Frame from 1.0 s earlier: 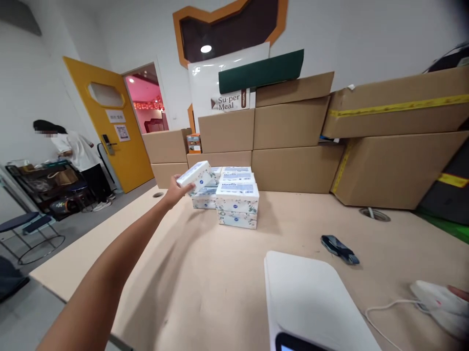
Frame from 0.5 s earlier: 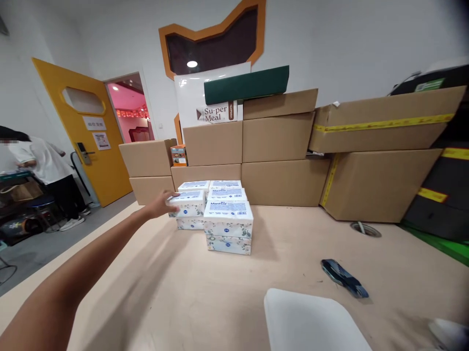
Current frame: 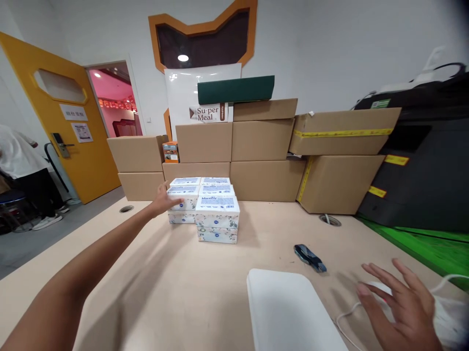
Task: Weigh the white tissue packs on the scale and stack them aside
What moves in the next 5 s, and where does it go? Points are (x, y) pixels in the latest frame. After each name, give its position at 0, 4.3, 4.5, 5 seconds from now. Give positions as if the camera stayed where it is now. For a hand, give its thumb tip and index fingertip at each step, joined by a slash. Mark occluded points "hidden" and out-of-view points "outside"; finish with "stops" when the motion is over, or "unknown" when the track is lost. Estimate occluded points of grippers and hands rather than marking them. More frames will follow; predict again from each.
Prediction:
white floral tissue pack: (183, 197) (181, 215) stops
left hand: (185, 197)/(170, 181) (251, 269)/(268, 278) (251, 271)/(270, 280) (252, 272)/(267, 273)
right hand: (355, 286)/(361, 260) (374, 260)/(339, 282) (372, 259)/(338, 280) (377, 260)/(334, 274)

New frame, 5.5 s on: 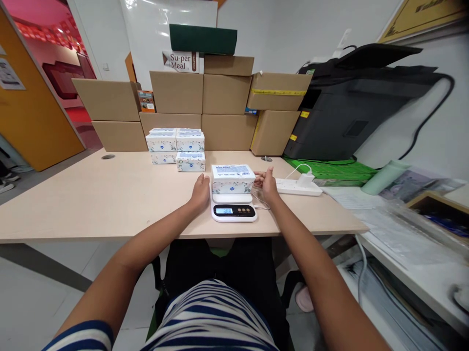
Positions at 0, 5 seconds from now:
left hand: (206, 177)/(202, 173) (193, 174)/(184, 160)
right hand: (272, 162)/(253, 174) (197, 168)/(197, 159)

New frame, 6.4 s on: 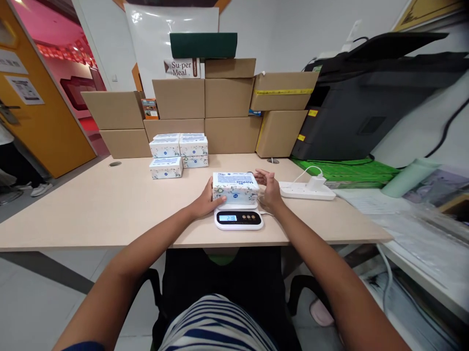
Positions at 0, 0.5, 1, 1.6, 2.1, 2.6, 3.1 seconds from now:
right hand: (269, 171)/(251, 170) (272, 172)/(255, 170) (270, 172)/(254, 171) (266, 174)/(249, 171) (271, 171)/(256, 168) (272, 170)/(260, 167) (274, 170)/(262, 167)

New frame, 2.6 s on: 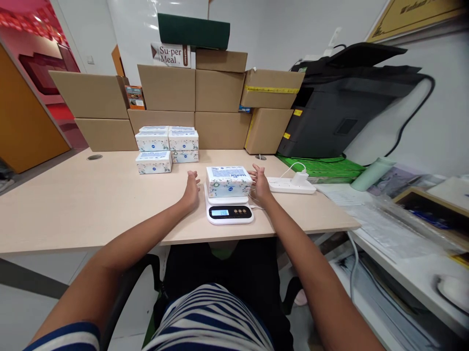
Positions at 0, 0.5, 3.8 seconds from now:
white floral tissue pack: (229, 181) (229, 181) (148, 158)
right hand: (262, 166)/(250, 163) (264, 165)/(252, 163) (157, 163)/(159, 150)

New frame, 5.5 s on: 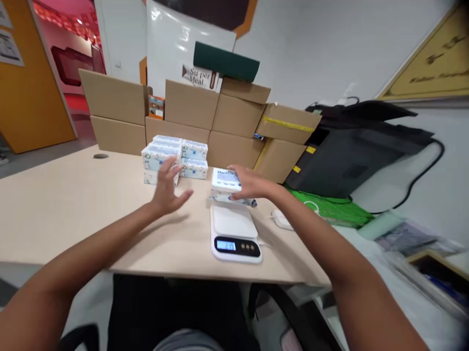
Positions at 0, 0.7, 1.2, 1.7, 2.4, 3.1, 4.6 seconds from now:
white floral tissue pack: (230, 185) (239, 209) stops
left hand: (192, 189)/(180, 165) (214, 191)/(238, 198) (216, 189)/(237, 194) (213, 192)/(235, 192) (195, 188)/(202, 187) (198, 186)/(205, 184) (200, 186)/(206, 185)
right hand: (228, 198)/(224, 169) (269, 188)/(250, 181) (271, 192)/(238, 192) (264, 195)/(241, 193) (281, 193)/(262, 187) stops

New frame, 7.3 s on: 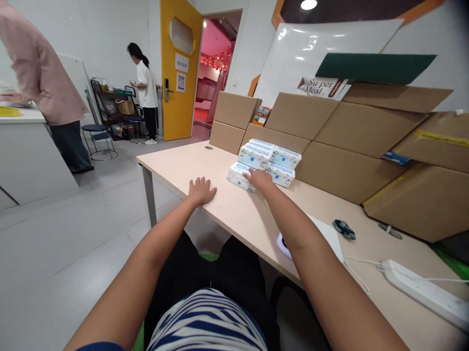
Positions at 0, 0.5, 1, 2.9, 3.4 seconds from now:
white floral tissue pack: (243, 176) (251, 170) stops
white floral tissue pack: (281, 175) (281, 175) hidden (321, 216) (324, 214)
left hand: (218, 189)/(212, 182) (216, 169)/(207, 166) (212, 166)/(203, 162) (272, 168)/(274, 168) (293, 184)/(313, 195)
right hand: (243, 172)/(249, 172) (266, 172)/(276, 171) unknown

